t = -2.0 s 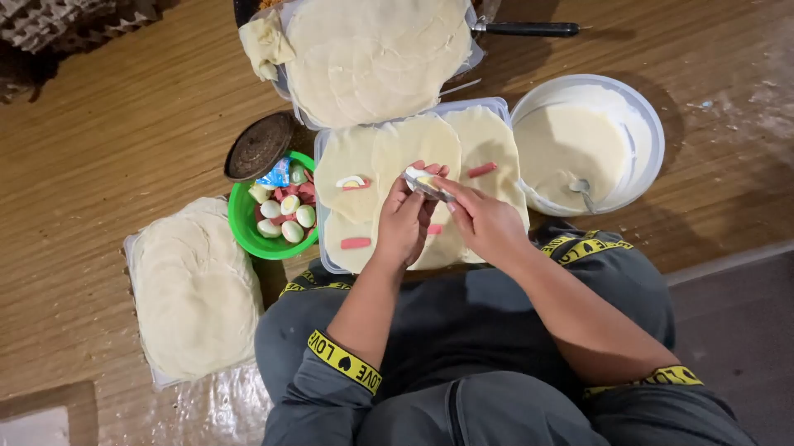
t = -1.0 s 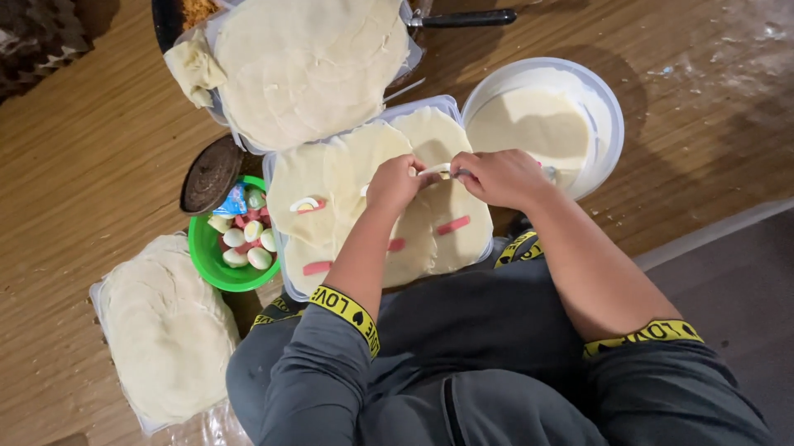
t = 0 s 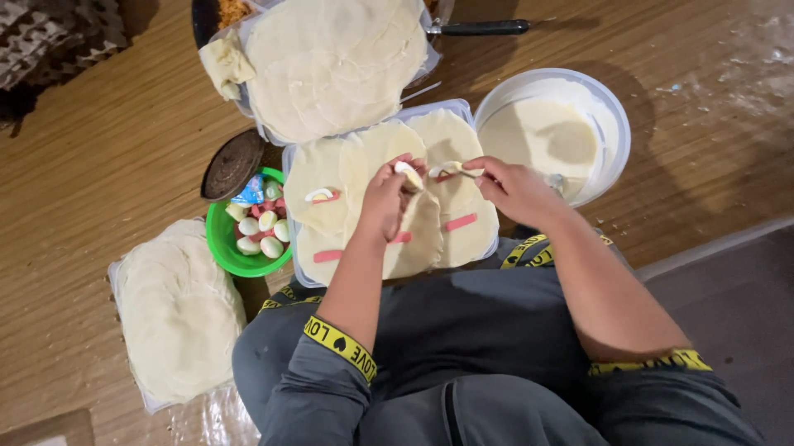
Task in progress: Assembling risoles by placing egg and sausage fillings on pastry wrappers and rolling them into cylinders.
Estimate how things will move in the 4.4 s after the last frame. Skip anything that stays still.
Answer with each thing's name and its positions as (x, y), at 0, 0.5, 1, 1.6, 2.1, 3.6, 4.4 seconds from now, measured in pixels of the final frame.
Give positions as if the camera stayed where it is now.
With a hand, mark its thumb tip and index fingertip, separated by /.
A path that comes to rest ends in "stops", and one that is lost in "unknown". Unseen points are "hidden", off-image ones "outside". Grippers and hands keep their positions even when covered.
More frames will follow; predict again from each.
small knife with pink handle: (470, 175) (433, 190) (449, 185) (481, 226) (480, 210) (422, 236) (444, 223)
boiled egg slice: hidden hidden (434, 178) (462, 221) (472, 218) stops
boiled egg slice: (409, 175) (419, 180) (418, 199) (439, 217) (417, 208) (392, 236) hidden
left hand: (405, 179)/(407, 156) (426, 187)/(421, 161) (390, 189)/(413, 183) (460, 227)/(450, 224) (407, 206)/(410, 187) (407, 247)/(401, 232) (349, 243)/(342, 243)
right hand: (485, 186)/(472, 171) (454, 210)/(438, 184) (464, 198)/(455, 175) (492, 231)/(485, 224) (489, 218)/(470, 205) (431, 244)/(428, 236) (455, 237)/(443, 216)

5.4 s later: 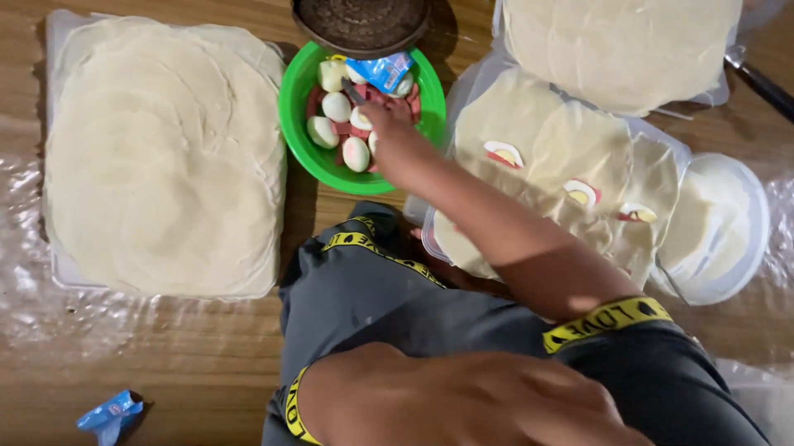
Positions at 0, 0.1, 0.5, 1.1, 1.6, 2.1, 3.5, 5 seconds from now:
small knife with pink handle: (356, 97) (355, 113) (412, 196) stops
metal spoon: (663, 271) (663, 271) (663, 271) (717, 261) (678, 258) (688, 246) (721, 273) (688, 293)
left hand: (509, 272)/(529, 239) (491, 247)/(504, 218) (478, 134)/(481, 114) (465, 160)/(449, 148) (455, 147)/(441, 142) (457, 150)/(449, 142) (458, 151)/(446, 144) (468, 150)/(455, 143)
right hand: (380, 156)/(363, 108) (361, 150)/(350, 124) (562, 174)/(561, 151) (745, 281)/(737, 282) (705, 279)/(692, 270) (708, 274)/(703, 265) (737, 304)/(732, 296) (717, 333)/(715, 317)

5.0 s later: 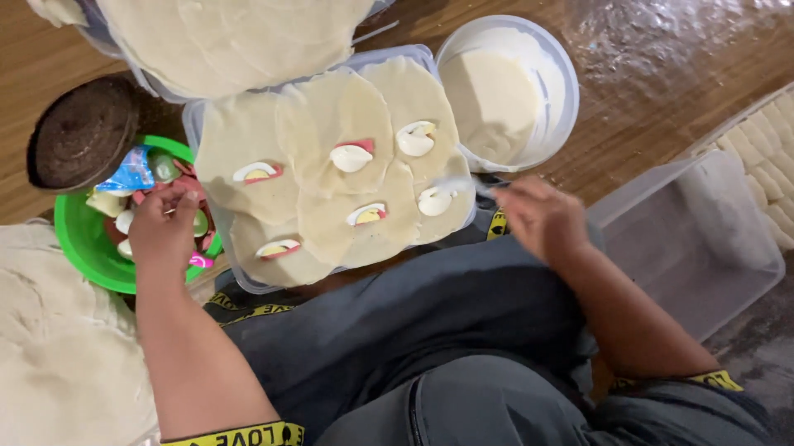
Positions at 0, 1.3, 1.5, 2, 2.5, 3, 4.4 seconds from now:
metal spoon: (468, 186) (390, 199) (463, 116) (508, 151) (485, 150) (244, 156) (492, 144)
left hand: (190, 198)/(183, 197) (199, 186)/(190, 184) (189, 188)/(179, 185) (187, 196)/(177, 195) (205, 186)/(202, 177) (188, 203)/(183, 202) (181, 202)/(178, 197)
right hand: (511, 205)/(499, 193) (438, 206)/(428, 203) (503, 132)/(508, 135) (536, 140)/(532, 145) (518, 160)/(515, 152) (329, 155)/(321, 152) (519, 153)/(512, 153)

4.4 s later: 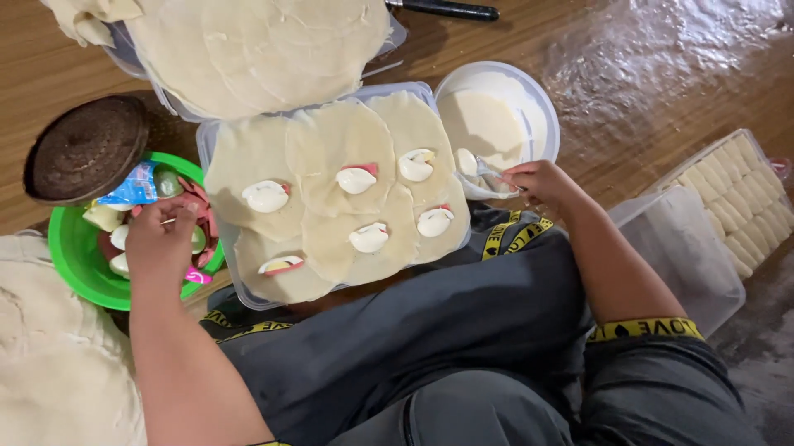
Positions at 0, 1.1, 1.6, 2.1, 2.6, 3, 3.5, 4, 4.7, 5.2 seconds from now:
metal spoon: (488, 171) (381, 212) (388, 164) (491, 175) (487, 191) stops
left hand: (192, 212)/(188, 206) (197, 206)/(194, 203) (212, 196)/(195, 189) (329, 231)/(323, 222) (315, 198)/(310, 202) (305, 190)/(299, 195) (303, 197)/(290, 198) (298, 201)/(299, 190) (350, 188)/(331, 163) (341, 216)/(329, 186)
right hand: (511, 180)/(504, 180) (417, 221)/(405, 217) (431, 194)/(418, 185) (504, 179)/(516, 176) (375, 193)/(374, 193) (366, 193)/(366, 178) (343, 194)/(333, 186) (362, 181)/(348, 166) (363, 182)/(362, 183) (358, 197)/(353, 195)

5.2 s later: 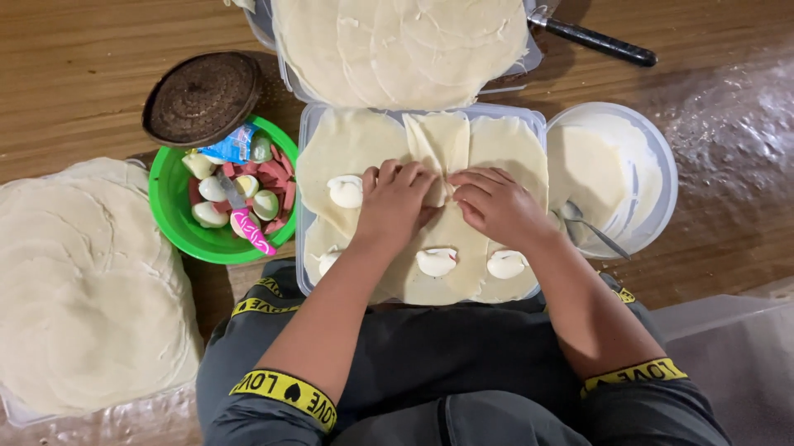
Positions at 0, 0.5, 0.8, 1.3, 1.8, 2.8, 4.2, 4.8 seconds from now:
thin pale pastry wrapper: (439, 166) (437, 162) (437, 149) (444, 145) (436, 206) (437, 190) (456, 188) (490, 167)
left hand: (435, 214)/(432, 181) (432, 196)/(428, 163) (429, 164)/(421, 145) (429, 160)/(429, 147) (422, 226)/(415, 219) (411, 195)/(407, 186) (420, 170)/(458, 164) (420, 201)/(474, 160)
right hand: (461, 201)/(458, 198) (449, 198)/(454, 180) (456, 166)/(454, 155) (466, 161)/(456, 143) (452, 232)/(448, 218) (461, 203)/(455, 178) (457, 255)/(457, 162) (494, 201)/(491, 157)

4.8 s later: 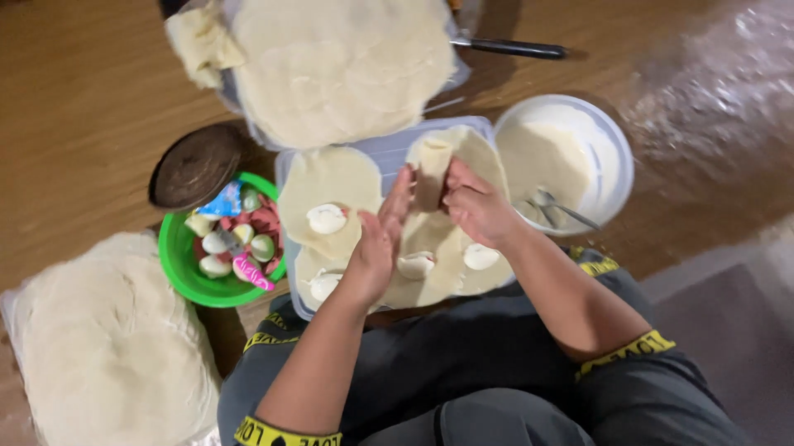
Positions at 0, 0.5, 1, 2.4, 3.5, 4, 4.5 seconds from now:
thin pale pastry wrapper: (431, 171) (607, 222) (646, 338) hidden hidden hidden hidden
thin pale pastry wrapper: hidden hidden hidden (389, 215) (405, 202) (395, 210) (394, 210)
left hand: (357, 216)/(407, 168) (349, 233)/(351, 204) (341, 240)/(346, 227) (371, 243)/(372, 248) (423, 239)/(407, 210) (410, 258)/(394, 231) (394, 232)/(384, 227)
right hand: (441, 201)/(428, 162) (598, 242)/(596, 212) (657, 360)/(648, 342) (399, 253)/(391, 234) (428, 197)/(432, 193) (407, 222)/(399, 218) (417, 232)/(410, 217)

